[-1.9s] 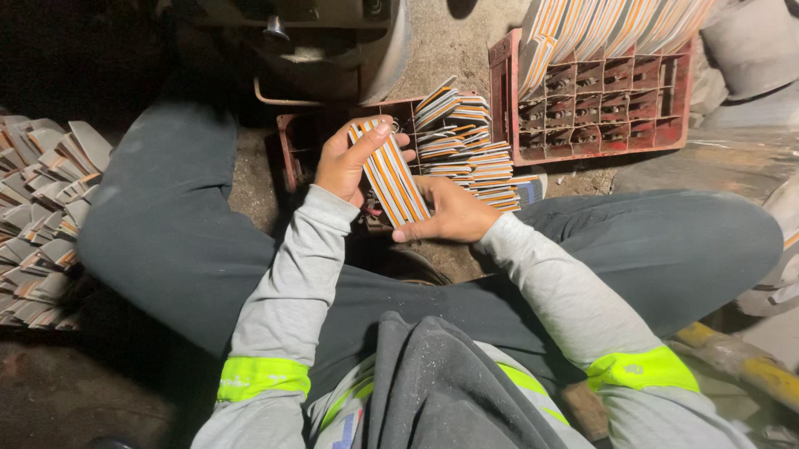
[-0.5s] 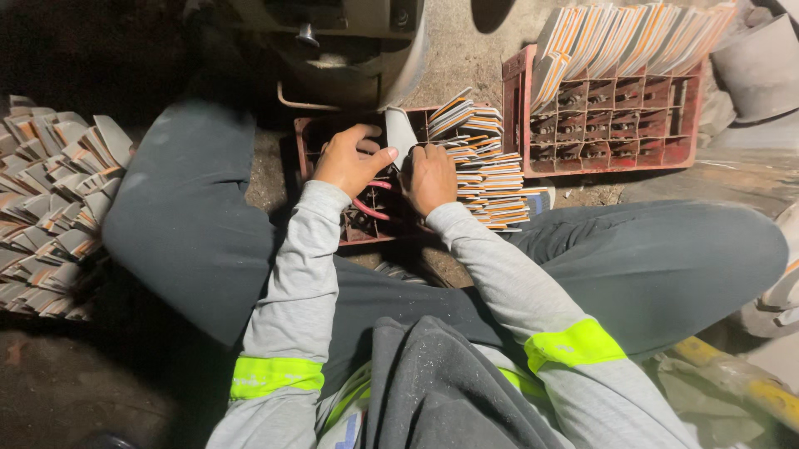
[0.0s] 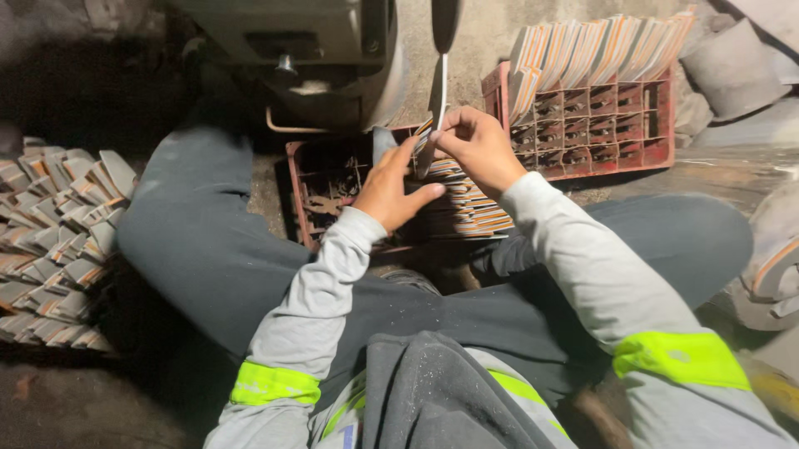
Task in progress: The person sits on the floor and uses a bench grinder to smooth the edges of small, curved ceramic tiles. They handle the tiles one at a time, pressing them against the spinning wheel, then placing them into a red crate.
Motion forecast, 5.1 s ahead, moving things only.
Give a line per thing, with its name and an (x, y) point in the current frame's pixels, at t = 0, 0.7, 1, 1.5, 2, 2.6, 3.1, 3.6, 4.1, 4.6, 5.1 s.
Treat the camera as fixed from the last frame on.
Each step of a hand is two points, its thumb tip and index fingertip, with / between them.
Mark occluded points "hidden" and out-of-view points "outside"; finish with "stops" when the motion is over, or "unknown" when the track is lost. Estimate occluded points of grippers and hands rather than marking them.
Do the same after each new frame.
white curved tile: (427, 152) (453, 43) (453, 47) (473, 105) (453, 25) (456, 107) (456, 38) (455, 36) (473, 74) (455, 29) (474, 78)
left hand: (438, 191)/(415, 138) (463, 103)/(454, 72) (461, 118)/(464, 90) (445, 174)/(442, 131) (455, 93)/(453, 73) (458, 183)/(454, 142) (460, 101)/(456, 76) (458, 109)/(462, 85) (454, 156)/(447, 112) (454, 108)/(455, 76) (447, 153)/(446, 110)
right hand: (436, 136)/(438, 133) (477, 26)/outside (481, 47)/outside (487, 109)/(472, 88) (474, 27)/outside (483, 116)/(461, 84) (479, 49)/outside (474, 51)/outside (496, 89)/(476, 56) (477, 40)/outside (491, 89)/(473, 66)

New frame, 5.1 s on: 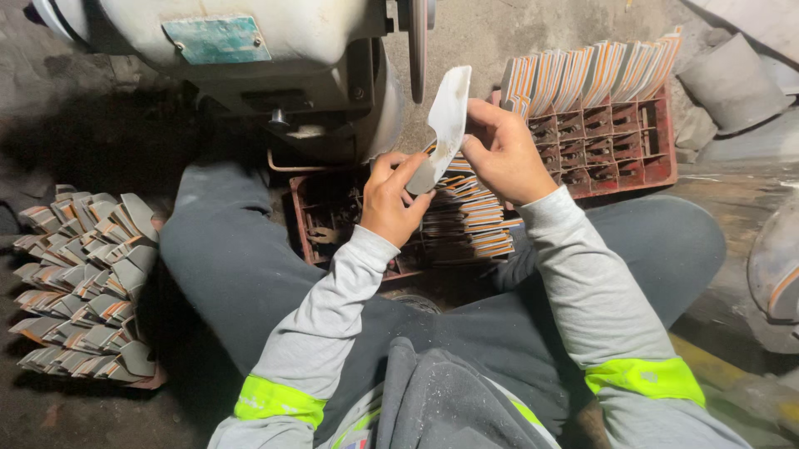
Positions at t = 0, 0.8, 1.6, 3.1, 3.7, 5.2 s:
white curved tile: (446, 128) (429, 141) (427, 184) (428, 80) (429, 116) (430, 173)
left hand: (428, 195)/(423, 156) (442, 211)/(441, 176) (426, 185)/(431, 195) (429, 138)/(429, 119) (435, 187)/(437, 153) (470, 224)/(454, 190)
right hand: (459, 140)/(440, 120) (448, 154)/(425, 107) (446, 190)/(447, 207) (442, 86)/(426, 52) (454, 139)/(430, 105) (461, 176)/(453, 155)

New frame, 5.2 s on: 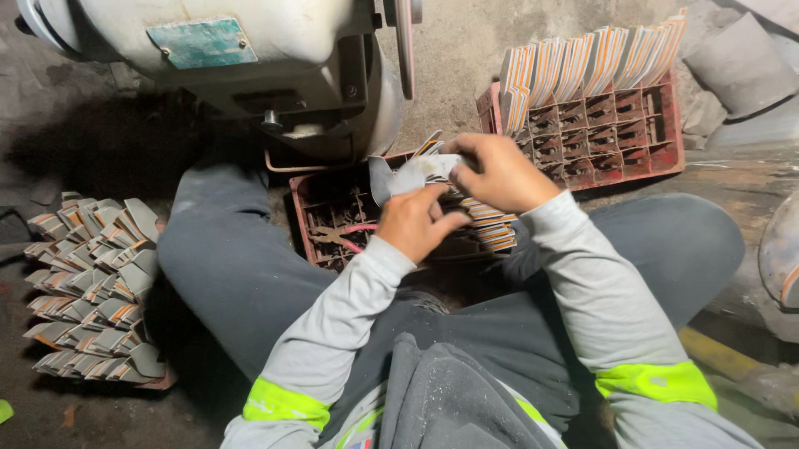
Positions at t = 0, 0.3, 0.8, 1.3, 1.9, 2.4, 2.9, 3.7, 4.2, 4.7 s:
white curved tile: (422, 171) (434, 143) (413, 55) (407, 128) (396, 93) (427, 183) (469, 192) stops
orange curved tile with grey back: hidden hidden hidden hidden hidden hidden (391, 196) (431, 171) (419, 88) (420, 127)
left hand: (465, 221)/(448, 187) (447, 202)/(418, 139) (427, 119)/(435, 100) (436, 203)/(409, 149) (428, 150)/(428, 107) (426, 219)/(420, 156) (387, 225)/(397, 211) (427, 210)/(403, 158) (434, 133)/(436, 114) (442, 190)/(438, 163)
right hand: (454, 173)/(446, 151) (451, 118)/(448, 104) (440, 66)/(415, 29) (453, 138)/(426, 112) (437, 94)/(408, 49) (462, 174)/(461, 173) (490, 211)/(496, 206) (445, 152)/(448, 149) (433, 65)/(417, 36) (449, 124)/(420, 87)

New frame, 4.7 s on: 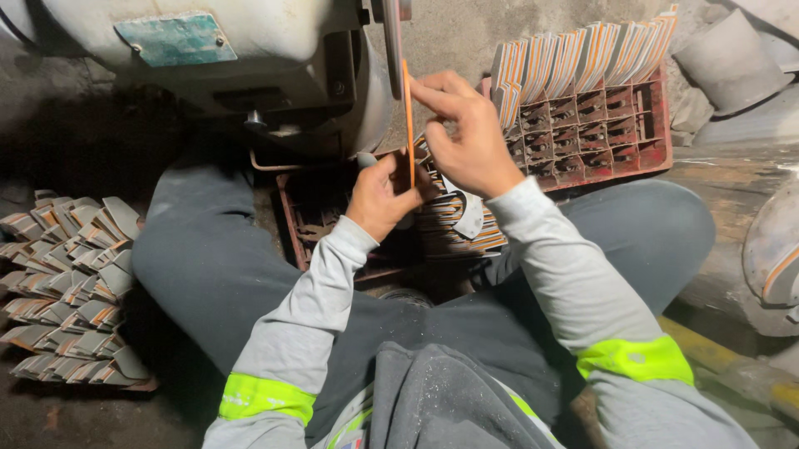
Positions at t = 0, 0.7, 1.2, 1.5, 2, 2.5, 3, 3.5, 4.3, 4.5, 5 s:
orange curved tile with grey back: (409, 125) (406, 77) (408, 125) (431, 126) (406, 64) (410, 121) (429, 160) (408, 95) (413, 149) (412, 140) (406, 100)
left hand: (433, 190)/(428, 162) (422, 127)/(426, 115) (429, 194)/(428, 160) (422, 189)/(400, 142) (421, 106)/(418, 118) (426, 195)/(426, 177) (423, 220)/(400, 151) (429, 139)/(422, 98) (435, 219)/(397, 153) (426, 204)/(381, 140) (427, 146)/(429, 112)
right hand: (440, 123)/(409, 84) (430, 65)/(404, 24) (437, 136)/(410, 93) (457, 120)/(436, 107) (433, 58)/(404, 14) (438, 140)/(408, 90) (456, 164)/(450, 130) (428, 84)/(402, 36) (454, 144)/(426, 120) (454, 139)/(432, 122) (427, 89)/(400, 43)

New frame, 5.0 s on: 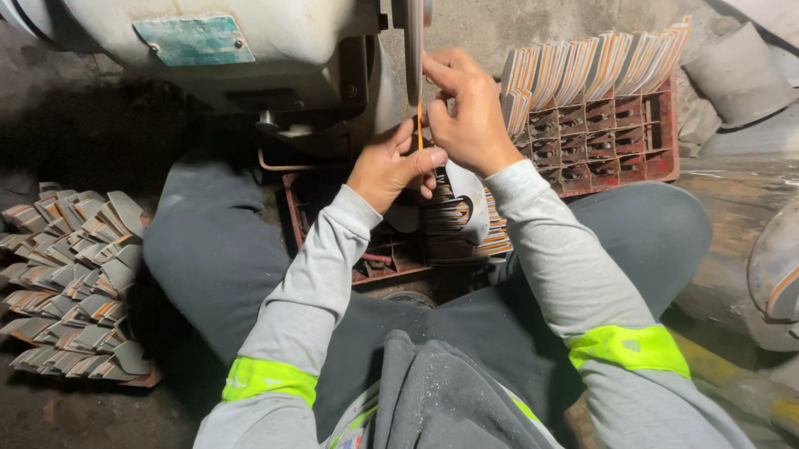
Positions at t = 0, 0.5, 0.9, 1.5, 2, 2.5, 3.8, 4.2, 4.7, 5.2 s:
orange curved tile with grey back: (419, 110) (417, 163) (423, 143) (421, 116) (441, 155) (450, 123) (433, 139) (420, 111) (432, 153) (419, 82)
left hand: (440, 158)/(441, 122) (430, 227)/(385, 161) (443, 222)/(424, 159) (442, 166)/(439, 123) (424, 212)/(406, 155) (438, 188)/(415, 130) (424, 206)/(411, 162) (433, 169)/(436, 135) (433, 221)/(417, 181) (430, 135)/(434, 121)
right hand: (442, 99)/(416, 53) (458, 175)/(432, 150) (448, 149)/(431, 127) (445, 108)/(417, 65) (459, 153)/(451, 143) (459, 109)/(454, 96) (455, 149)/(434, 122) (444, 102)/(421, 57) (460, 163)/(434, 135) (441, 84)/(420, 28)

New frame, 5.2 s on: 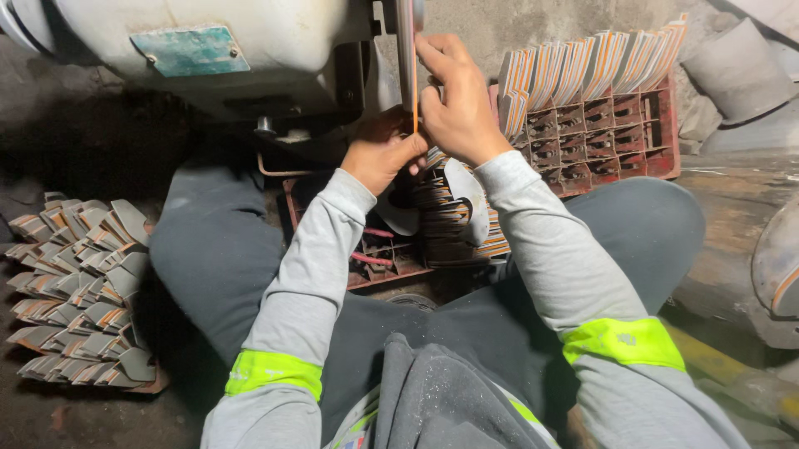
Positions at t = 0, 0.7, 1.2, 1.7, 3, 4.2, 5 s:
orange curved tile with grey back: (415, 87) (438, 148) (416, 89) (415, 128) (428, 173) (414, 97) (417, 125)
left hand: (427, 139)/(431, 125) (424, 218)/(412, 169) (425, 142)/(427, 121) (430, 205)/(429, 168) (441, 245)/(426, 221) (424, 131)/(430, 107) (430, 181)/(427, 140)
right hand: (435, 89)/(413, 35) (455, 167)/(438, 139) (438, 83)/(414, 37) (442, 155)/(418, 110) (452, 215)/(428, 162) (440, 76)/(414, 35) (444, 125)/(419, 86)

